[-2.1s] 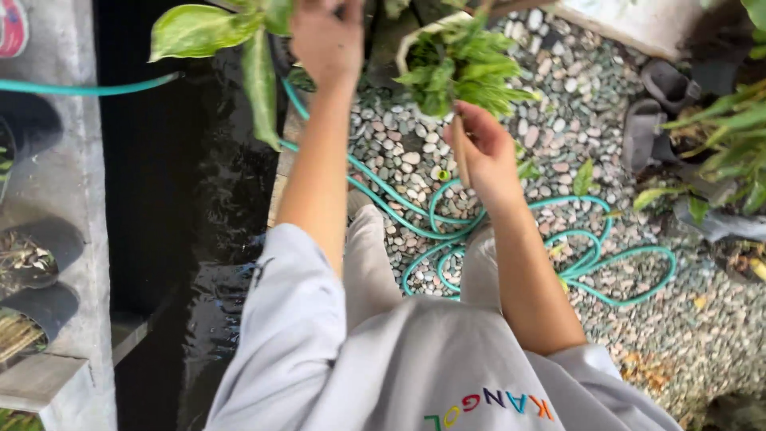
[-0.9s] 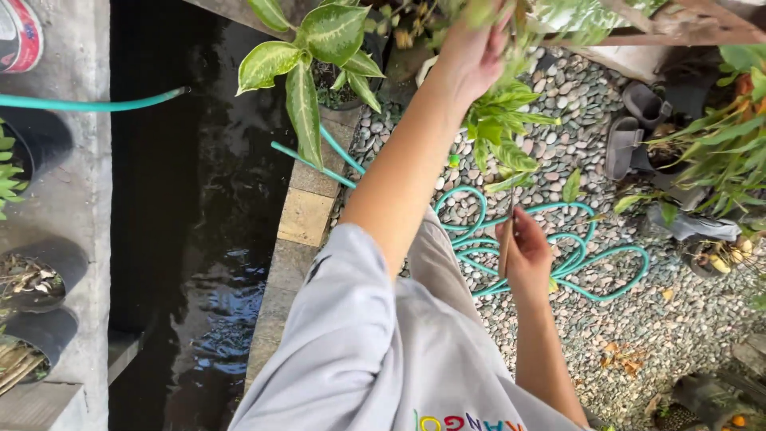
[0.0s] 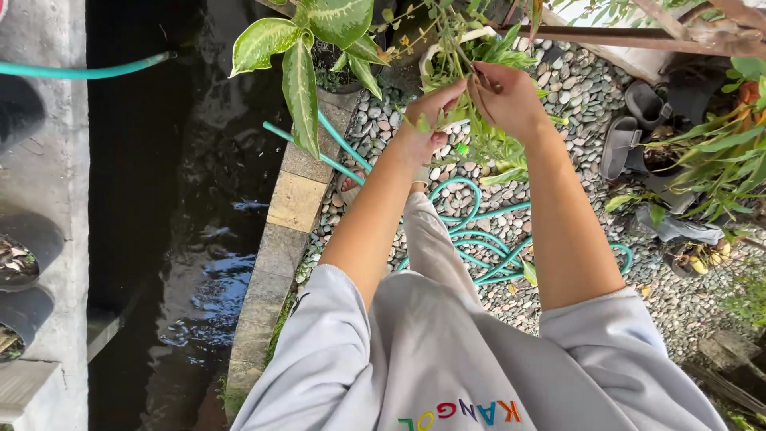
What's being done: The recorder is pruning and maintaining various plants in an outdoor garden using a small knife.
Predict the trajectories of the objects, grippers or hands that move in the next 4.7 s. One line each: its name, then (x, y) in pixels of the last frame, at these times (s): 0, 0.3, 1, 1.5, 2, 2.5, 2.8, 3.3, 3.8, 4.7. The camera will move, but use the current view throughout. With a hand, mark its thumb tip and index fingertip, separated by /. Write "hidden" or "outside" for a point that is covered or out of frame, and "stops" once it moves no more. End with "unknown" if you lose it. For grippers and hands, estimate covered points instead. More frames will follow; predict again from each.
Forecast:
scissors with tan handles: (478, 79) (470, 85) (462, 84) (464, 83) (471, 78) (452, 58) (458, 44) (445, 14) (450, 17) (471, 14)
thin stem with small leaves: (452, 102) (451, 105) (444, 107) (442, 111) (425, 112) (423, 115) (425, 124) (441, 129) (425, 123) (444, 137)
left hand: (460, 81)/(449, 104) (453, 85)/(457, 86) (444, 89)/(447, 94) (439, 98)/(442, 101) (425, 106)/(421, 116) (420, 117)/(410, 130) (422, 125)/(418, 130) (440, 131)/(439, 129) (419, 124)/(415, 135) (444, 142)/(444, 137)
right hand: (470, 84)/(473, 68) (463, 84)/(465, 72) (457, 81)/(462, 66) (459, 88)/(464, 71) (480, 54)/(454, 78) (447, 33)/(432, 56) (447, 52)/(461, 45) (459, 33)/(467, 17) (452, 54)/(470, 12) (465, 19)/(475, 8)

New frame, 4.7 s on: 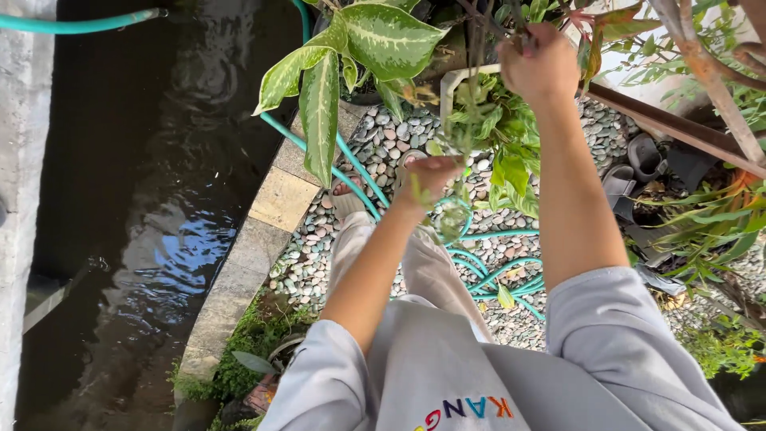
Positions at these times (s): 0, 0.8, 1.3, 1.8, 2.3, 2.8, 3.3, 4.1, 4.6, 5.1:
scissors with tan handles: (517, 41) (513, 24) (519, 55) (526, 93) (496, 120) (495, 131) (497, 134) (510, 129) (508, 121) (485, 109)
thin stem with small leaves: (463, 160) (493, 172) (499, 168) (495, 163) (490, 167) (487, 167) (482, 119) (479, 125) (476, 126) (463, 108)
left hand: (463, 167)/(463, 160) (496, 183)/(445, 155) (503, 180)/(430, 144) (495, 180)/(488, 169) (494, 178)/(489, 182) (484, 172)/(477, 170) (471, 76)/(468, 83) (466, 102)/(457, 100) (459, 112)/(455, 109) (443, 60)/(450, 73)
right hand: (510, 45)/(522, 35) (520, 22)/outside outside (516, 80)/(505, 103) (483, 112)/(488, 129) (483, 113)/(484, 139) (488, 120)/(486, 140) (502, 113)/(498, 133) (496, 107)/(499, 127) (472, 93)/(479, 118)

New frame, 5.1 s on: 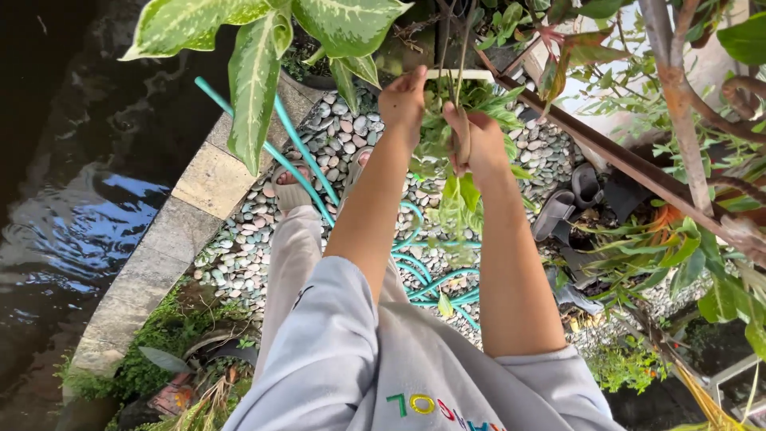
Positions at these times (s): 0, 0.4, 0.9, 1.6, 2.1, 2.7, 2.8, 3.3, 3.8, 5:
scissors with tan handles: (460, 127) (465, 120) (448, 106) (423, 266) (457, 379) (505, 336) (507, 331) (534, 285) (636, 84) (556, 101)
thin stem with small leaves: (436, 120) (437, 118) (434, 145) (298, 148) (503, 268) hidden hidden hidden hidden hidden
left hand: (422, 67)/(427, 81) (421, 76)/(426, 94) (423, 77)/(426, 89) (331, 167)/(339, 165) (492, 332)/(500, 288) (329, 183)/(329, 154) (378, 206)/(381, 186) (552, 43)/(536, 30) outside outside
right hand: (449, 108)/(452, 135) (458, 95)/(453, 123) (440, 82)/(440, 109) (407, 267)/(430, 234) (448, 364)/(472, 346) (511, 329)/(514, 317) (510, 326)/(514, 315) (537, 278)/(536, 269) (647, 86)/(632, 70) (556, 107)/(556, 102)

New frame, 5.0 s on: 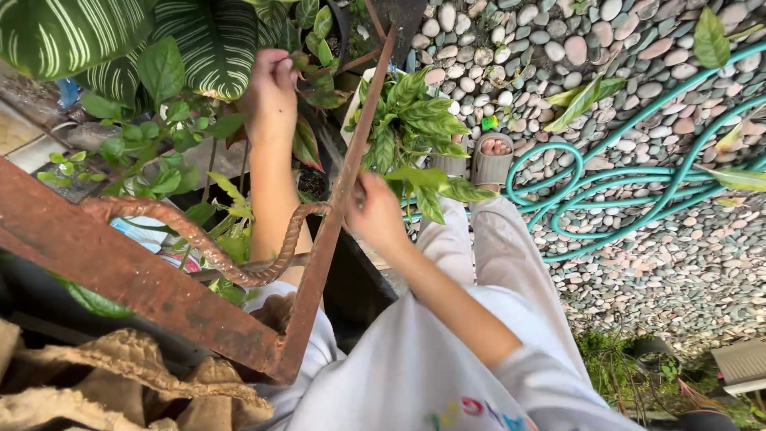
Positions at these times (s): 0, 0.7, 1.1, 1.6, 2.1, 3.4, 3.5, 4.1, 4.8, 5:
scissors with tan handles: (349, 186) (319, 116) (320, 115) (318, 105) hidden hidden hidden (323, 101) (426, 230) (452, 263)
small withered leaf: hidden (282, 91) (281, 96) (278, 99) (274, 127) hidden hidden (313, 100) (519, 206) (593, 244)
left hand: (286, 61)/(283, 58) (281, 100)/(279, 96) (282, 106)/(281, 102) (285, 106)/(284, 101) (265, 132)/(274, 130) (326, 99)/(329, 90) (326, 103)/(328, 94) (312, 105)/(311, 98) (424, 240)/(421, 240) (590, 251)/(581, 236)
right hand: (349, 193)/(355, 179) (320, 138)/(335, 102) (324, 138)/(335, 104) (322, 122)/(328, 94) (337, 164)/(354, 155) (314, 139)/(325, 104) (314, 139)/(325, 102) (310, 125)/(321, 100) (410, 246)/(400, 240) (443, 269)/(444, 253)

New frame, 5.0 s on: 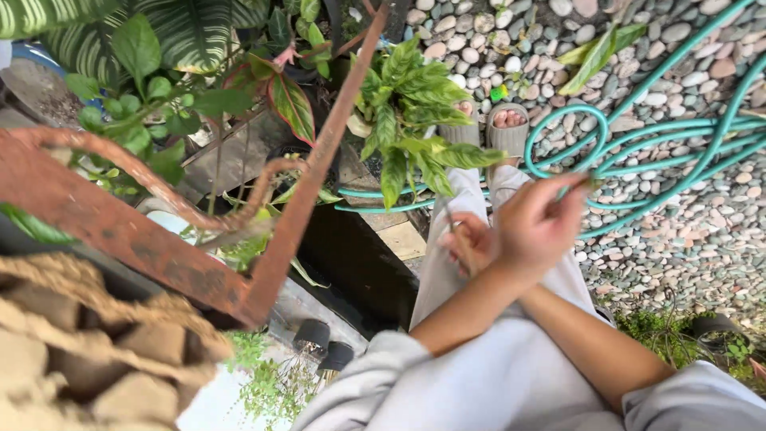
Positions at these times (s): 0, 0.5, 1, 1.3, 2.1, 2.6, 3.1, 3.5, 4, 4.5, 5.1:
scissors with tan handles: (456, 233) (499, 238) (542, 242) (539, 253) (522, 235) (588, 215) (677, 258) (668, 181) (429, 35) (321, 11) (311, 3)
left hand: (583, 191)/(574, 178) (543, 239)/(569, 220) (463, 260)/(481, 257) (472, 264)/(487, 262) (477, 271)/(485, 245) (521, 248)/(532, 234) (563, 224)/(569, 192) (422, 118)/(422, 97) (300, 7)/(305, 1) (308, 41)/(311, 31) (338, 75)/(343, 74)
right hand: (446, 240)/(447, 224) (519, 222)/(521, 217) (539, 234)/(532, 236) (537, 242)/(534, 247) (518, 224)/(511, 220) (588, 209)/(592, 184) (667, 259)/(664, 201) (662, 177)/(641, 144) (431, 45)/(424, 6) outside/(329, 3) outside/(318, 2)

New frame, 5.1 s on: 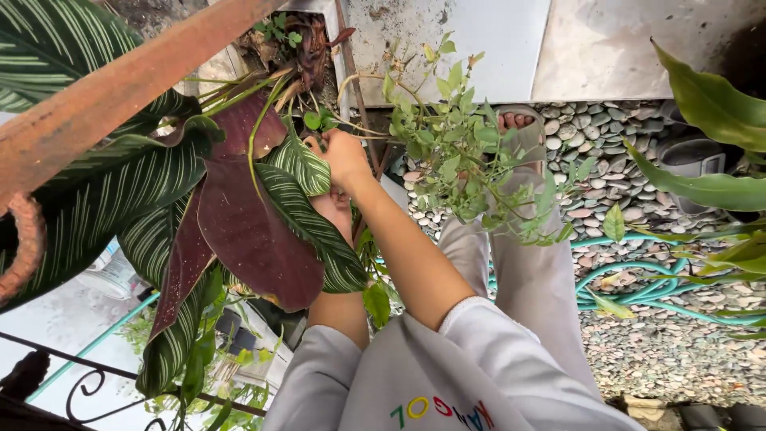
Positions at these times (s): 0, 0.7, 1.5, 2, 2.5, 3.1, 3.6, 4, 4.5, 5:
scissors with tan handles: (316, 144) (405, 240) outside outside outside outside outside outside outside outside
broad wilted green leaf: hidden (394, 219) (611, 302) (609, 226) (609, 226) (609, 226) (609, 226) (609, 226) hidden hidden
left hand: (319, 177)/(324, 176) (399, 252)/(398, 242) outside outside outside outside outside outside outside outside
right hand: (306, 142)/(324, 138) (405, 243)/(420, 217) outside outside outside outside outside outside outside outside

